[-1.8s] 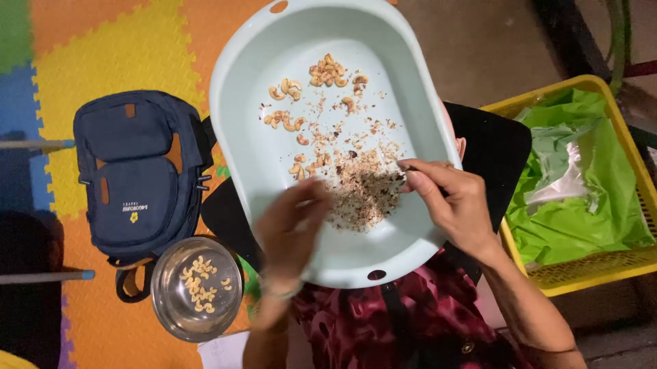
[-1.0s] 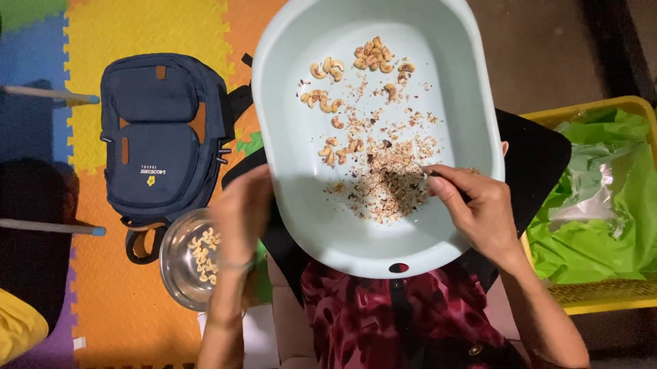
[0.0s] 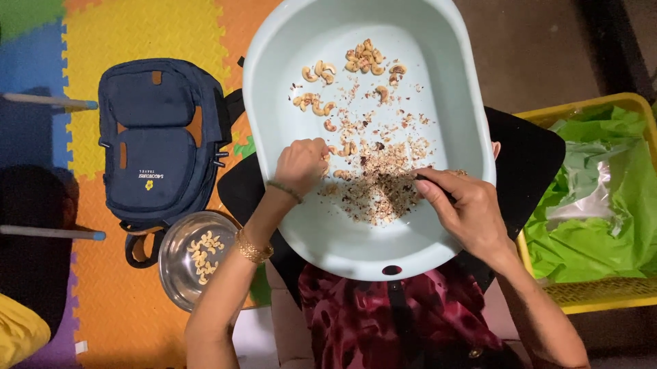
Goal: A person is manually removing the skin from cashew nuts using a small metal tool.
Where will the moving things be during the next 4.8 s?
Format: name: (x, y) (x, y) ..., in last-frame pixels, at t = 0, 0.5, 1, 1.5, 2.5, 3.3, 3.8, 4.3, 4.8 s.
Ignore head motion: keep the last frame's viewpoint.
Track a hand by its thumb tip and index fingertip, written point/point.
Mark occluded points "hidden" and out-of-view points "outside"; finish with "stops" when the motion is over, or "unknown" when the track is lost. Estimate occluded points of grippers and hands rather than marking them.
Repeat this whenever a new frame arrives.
small metal peeling tool with dark handle: (420, 177) (404, 182) (450, 160) (441, 164) (444, 166) (450, 167) (439, 170) (441, 164) (436, 169)
cashew nut: (358, 169) (379, 175) (420, 169) (420, 160) (413, 162) (418, 160) (417, 159) (423, 171) (413, 157)
left hand: (325, 162)/(322, 156) (380, 185)/(382, 177) (414, 183)/(421, 161) (413, 161)/(416, 147) (395, 169)/(411, 155) (408, 158)/(419, 147) (406, 158)/(416, 151) (415, 168)/(423, 158) (414, 165)/(411, 144)
right hand: (422, 184)/(416, 173) (388, 189)/(384, 165) (434, 170)/(429, 162) (447, 172)/(442, 157) (449, 173)/(440, 162) (457, 171)/(444, 161) (449, 175)/(443, 165) (446, 170)/(435, 159) (442, 177)/(438, 163)

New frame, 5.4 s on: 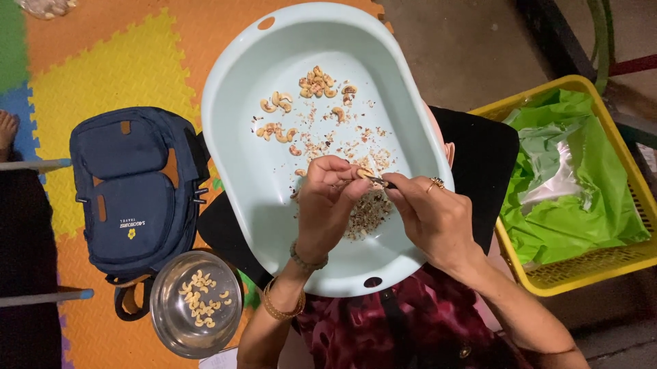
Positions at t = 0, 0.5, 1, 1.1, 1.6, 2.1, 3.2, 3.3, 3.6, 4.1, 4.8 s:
small metal peeling tool with dark handle: (384, 183) (390, 187) (406, 188) (407, 189) (389, 188) (387, 187) (367, 187) (366, 185) (376, 190) (373, 195) (364, 182)
cashew nut: (364, 174) (374, 185) (377, 189) (376, 189) (368, 179) (368, 177) (366, 210) (368, 213) (355, 189) (354, 186) (363, 210)
left hand: (364, 181)/(347, 165) (367, 189)/(352, 173) (378, 199)/(372, 180) (377, 198)/(373, 178) (362, 186)/(366, 169) (369, 191)/(367, 172) (357, 211)/(355, 200) (361, 215)/(359, 203) (356, 197)/(351, 181) (355, 198)/(350, 185) (360, 220)/(356, 210)
right hand: (393, 185)/(386, 177) (393, 189)/(390, 187) (394, 194)/(389, 184) (393, 194)/(387, 187) (397, 191)/(389, 184) (397, 189)/(391, 183) (372, 189)/(374, 195) (371, 188)/(372, 192) (383, 193)/(376, 189) (379, 193)/(382, 199) (365, 183)/(364, 184)

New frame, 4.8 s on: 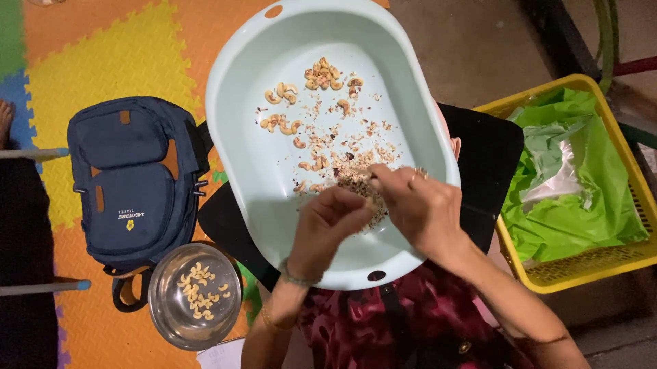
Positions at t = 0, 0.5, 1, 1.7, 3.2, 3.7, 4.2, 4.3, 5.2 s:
small metal peeling tool with dark handle: (373, 176) (384, 188) (377, 186) (396, 187) (391, 168) (395, 190) (393, 187) (401, 172) (405, 184)
cashew nut: (370, 205) (361, 186) (359, 187) (374, 191) (373, 182) (368, 184) (367, 186) (377, 190) (377, 175)
left hand: (367, 214)/(363, 205) (358, 192)/(356, 183) (357, 193)/(355, 184) (372, 204)/(373, 186) (368, 189)/(367, 177) (369, 190)/(366, 174) (367, 195)/(366, 180) (372, 200)/(372, 185) (366, 180)/(375, 165)
right hand: (374, 177)/(372, 179) (391, 189)/(385, 189) (379, 187)/(382, 185) (381, 199)/(375, 188) (398, 173)/(389, 171) (400, 192)/(396, 185) (400, 188)/(396, 184) (406, 178)/(404, 172) (415, 189)/(401, 186)

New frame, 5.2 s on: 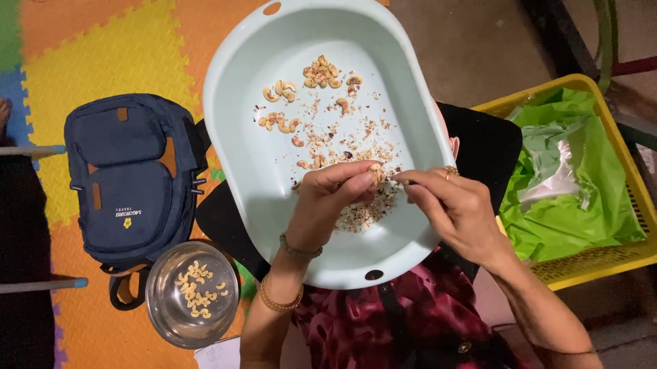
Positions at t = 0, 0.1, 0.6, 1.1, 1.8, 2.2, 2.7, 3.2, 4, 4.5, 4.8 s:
small metal peeling tool with dark handle: (404, 182) (401, 186) (398, 184) (397, 183) (397, 186) (392, 186) (389, 181) (393, 176) (381, 173) (392, 156) (391, 159)
cashew nut: (376, 173) (377, 172) (378, 169) (375, 172) (375, 177) (373, 178) (370, 181) (361, 178) (366, 179) (189, 259) hidden
left hand: (365, 178)/(374, 164) (369, 181)/(376, 164) (371, 178)/(374, 161) (368, 181)/(372, 165) (369, 186)/(373, 171) (366, 188)/(370, 175) (361, 187)/(366, 179) (351, 186)/(359, 178) (355, 185)/(364, 176) (188, 266)/(179, 254) (176, 246)/(164, 237)
right hand: (414, 187)/(400, 184) (411, 192)/(400, 186) (406, 190)/(398, 184) (401, 186)/(394, 179) (404, 191)/(394, 182) (398, 189)/(391, 181) (394, 180)/(389, 173) (398, 182)/(387, 174) (391, 169)/(387, 167) (405, 160)/(402, 152) (396, 163)/(396, 156)

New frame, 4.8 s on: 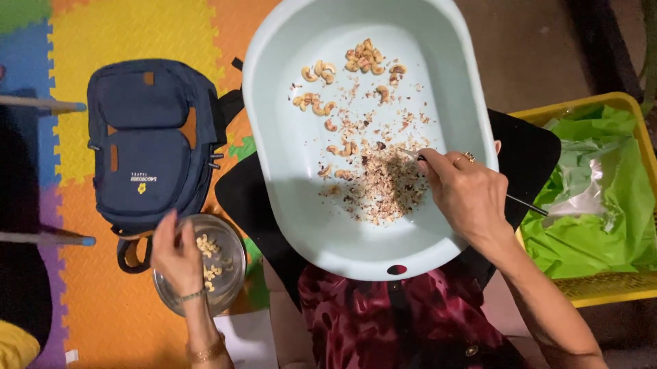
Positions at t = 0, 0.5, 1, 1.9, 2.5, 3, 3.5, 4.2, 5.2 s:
small metal peeling tool with dark handle: (419, 157) (413, 160) (410, 166) (409, 180) (401, 176) (407, 177) (420, 170) (406, 178) (414, 164)
cashew nut: hidden hidden (379, 145) (393, 167) (387, 169) (382, 167) (384, 168) (386, 163) (380, 164)
left hand: (189, 222)/(177, 211) (317, 110)/(312, 99) (380, 158)/(380, 136) (385, 185)/(394, 156) (386, 191)/(389, 161) (376, 186)/(380, 155) (380, 183)/(390, 155) (385, 181)/(387, 151) (379, 187)/(379, 154)
right hand: (424, 161)/(424, 154) (419, 166)/(419, 159) (417, 175)/(405, 164) (412, 189)/(404, 173) (403, 177)/(401, 170) (415, 182)/(406, 171) (431, 174)/(414, 164) (414, 184)/(404, 175) (418, 171)/(410, 162)

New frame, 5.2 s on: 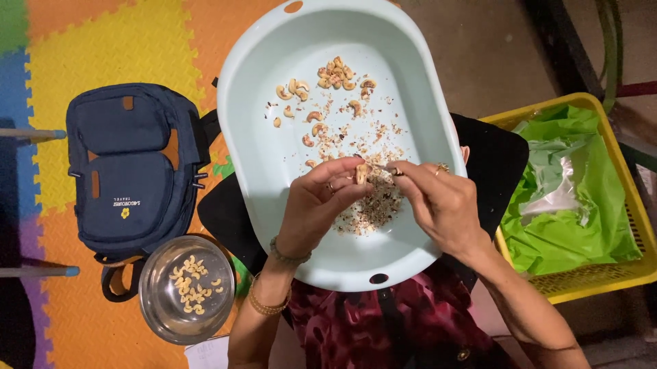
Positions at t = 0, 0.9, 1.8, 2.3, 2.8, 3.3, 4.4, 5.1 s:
small metal peeling tool with dark handle: (394, 171) (381, 180) (399, 177) (399, 182) (421, 170) (411, 175) (391, 181) (397, 185)
cashew nut: (361, 173) (362, 172) (370, 179) (370, 189) (204, 231) hidden hidden hidden
cashew nut: hidden hidden hidden hidden hidden hidden (342, 158) (374, 182)
left hand: (361, 196)/(360, 164) (364, 191)/(358, 163) (371, 192)/(364, 166) (379, 202)/(375, 178) (220, 239)/(198, 229) (182, 254)/(169, 247) (341, 169)/(345, 146) (370, 198)/(376, 179)
right hand: (398, 179)/(390, 170) (384, 181)/(379, 172) (385, 184)/(374, 171) (380, 191)/(375, 188) (425, 182)/(416, 168) (417, 187)/(408, 174) (399, 190)/(384, 174) (381, 190)/(380, 179)

